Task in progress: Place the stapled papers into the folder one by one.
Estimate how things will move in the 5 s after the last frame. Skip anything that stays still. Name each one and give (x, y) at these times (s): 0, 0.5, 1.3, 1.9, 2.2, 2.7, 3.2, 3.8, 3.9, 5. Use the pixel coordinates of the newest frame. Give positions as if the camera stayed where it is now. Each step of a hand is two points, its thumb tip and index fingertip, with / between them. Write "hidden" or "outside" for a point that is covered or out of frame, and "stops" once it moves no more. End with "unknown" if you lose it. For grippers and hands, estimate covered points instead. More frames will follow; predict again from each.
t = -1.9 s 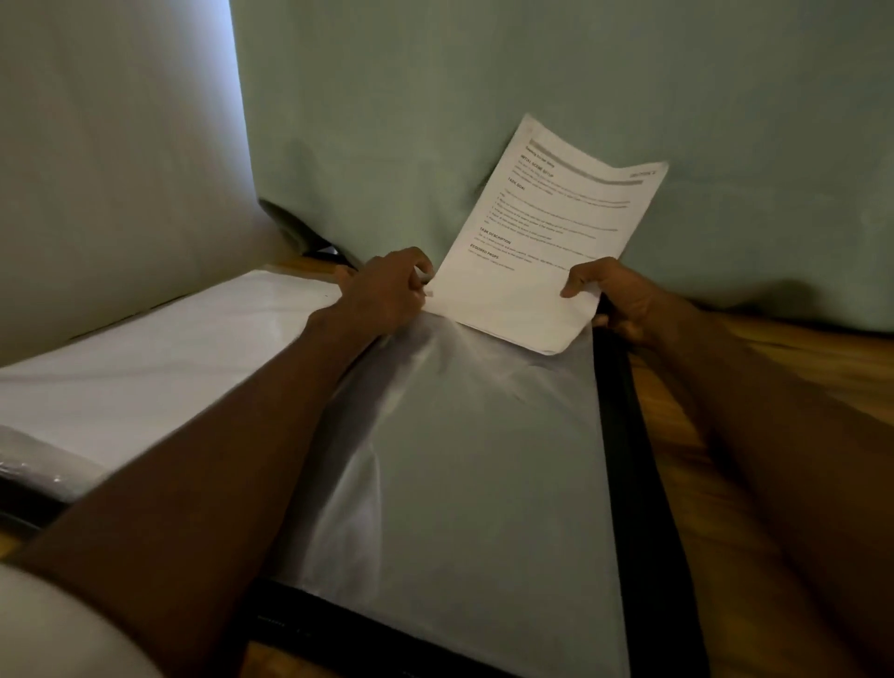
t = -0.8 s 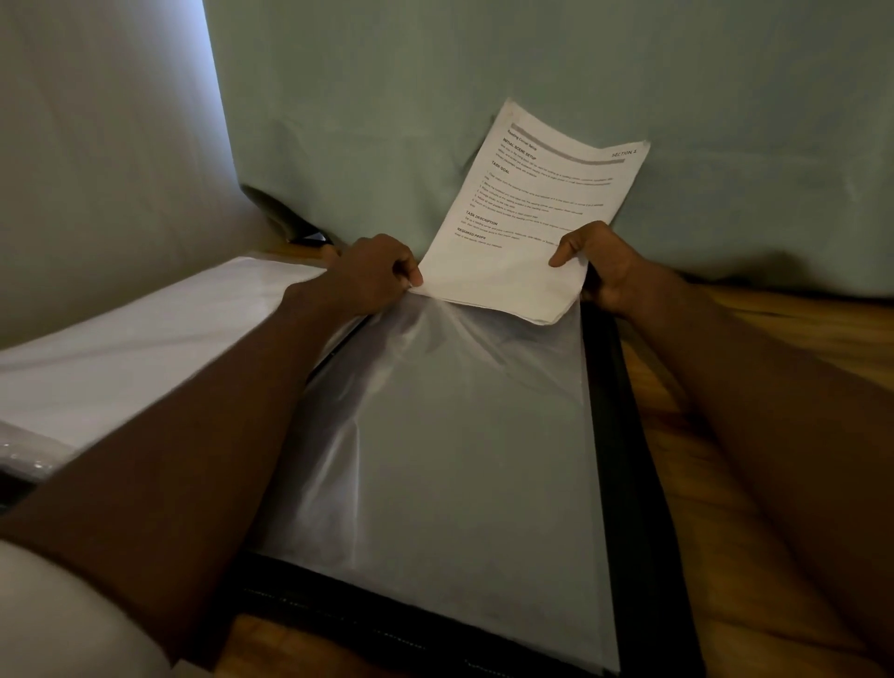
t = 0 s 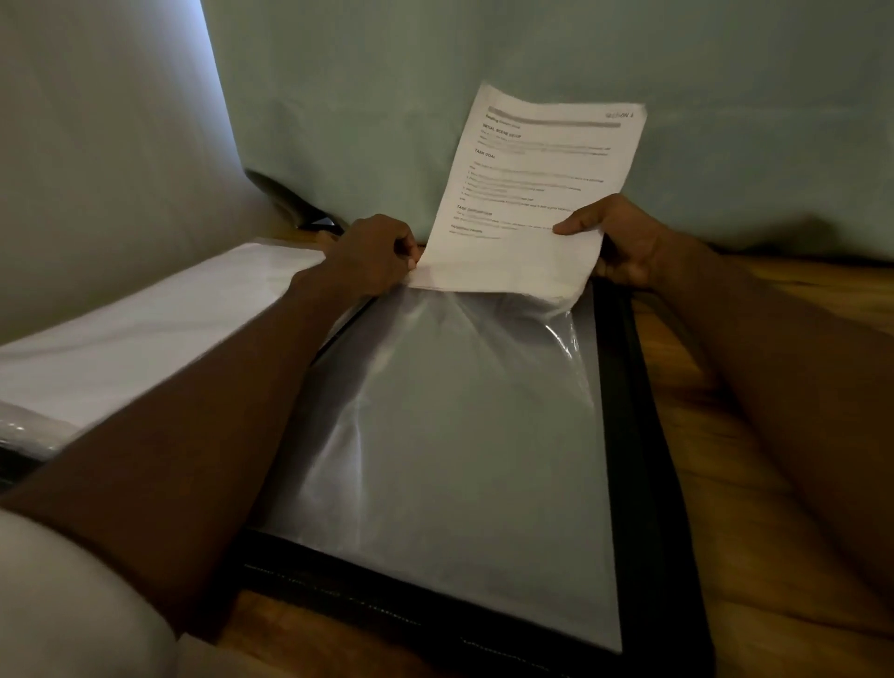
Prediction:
stapled printed papers: (531, 199) (518, 217) (512, 240) (504, 270) (503, 299) (490, 331) (474, 362) (463, 381) (453, 396) (453, 390)
left hand: (403, 264)/(411, 261) (450, 249)/(446, 250) (493, 266)/(494, 265) (485, 265)/(484, 269) (482, 261)/(482, 265) (477, 264)/(485, 271) (478, 248)/(485, 258) (474, 248)/(465, 250) (453, 242)/(439, 243) (449, 260)/(426, 272)
right hand: (558, 234)/(544, 208) (563, 221)/(563, 214) (556, 235)/(542, 221) (559, 245)/(558, 209) (563, 231)/(560, 212) (552, 234)/(544, 244) (537, 228)/(530, 256) (528, 243)/(525, 268) (533, 279)/(527, 277) (471, 325)/(481, 293)

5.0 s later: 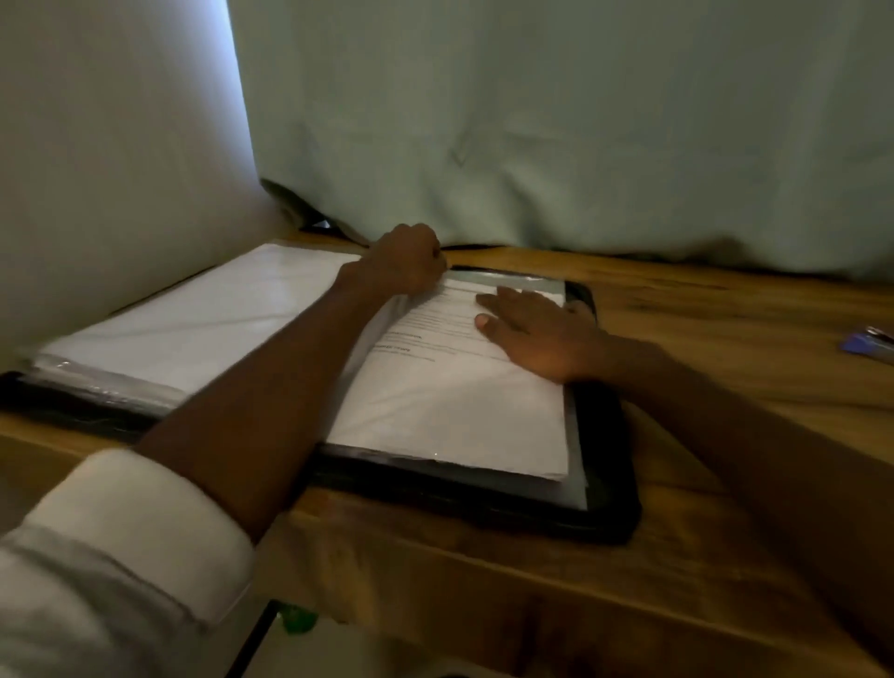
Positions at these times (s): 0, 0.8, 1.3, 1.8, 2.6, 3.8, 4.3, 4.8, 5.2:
black folder with clear sleeves: (342, 377) (342, 377) (359, 355) (375, 338) (506, 361) (374, 327) (276, 304) (260, 287) (260, 287)
left hand: (450, 265)/(430, 275) (454, 361)/(437, 329) (80, 351)/(4, 383) (3, 257)/outside (694, 530)/(667, 444) (357, 327)/(361, 295) (232, 287)/(253, 268) (405, 254)/(417, 253) (733, 361)/(737, 337)
right hand: (475, 318)/(478, 293) (471, 393)/(492, 346) (195, 388)/(207, 336) (162, 379)/(188, 341) (704, 327)/(697, 350) (400, 331)/(435, 303) (290, 293)/(327, 274) (501, 275)/(491, 256) outside

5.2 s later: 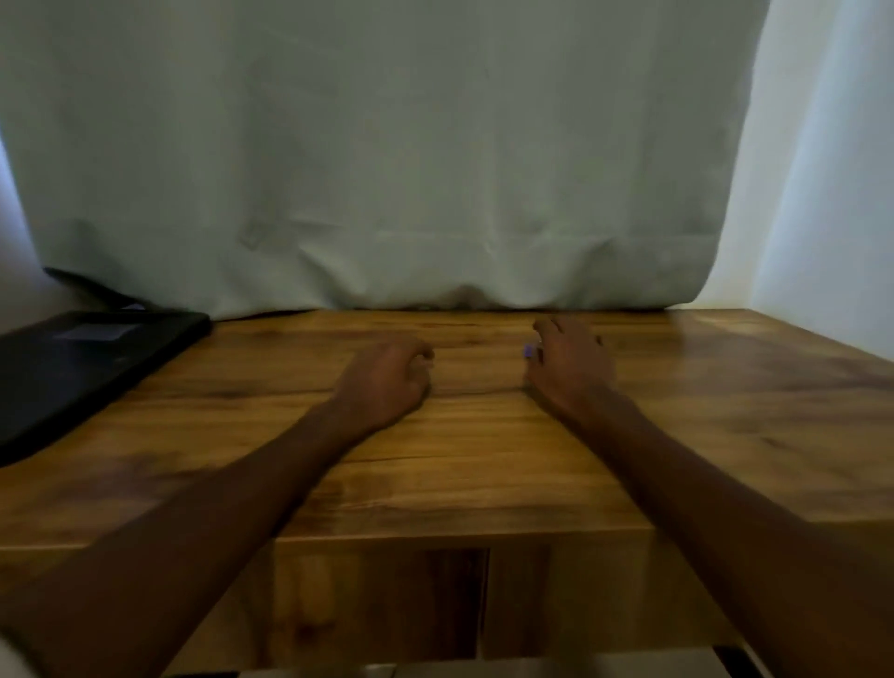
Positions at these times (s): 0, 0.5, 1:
blue and silver stapler: (548, 355) (516, 362) (201, 379)
left hand: (424, 368)/(431, 352) (354, 354)/(363, 346) (52, 389)/(56, 394)
right hand: (538, 353)/(539, 331) (521, 366)/(523, 370) (179, 390)/(193, 383)

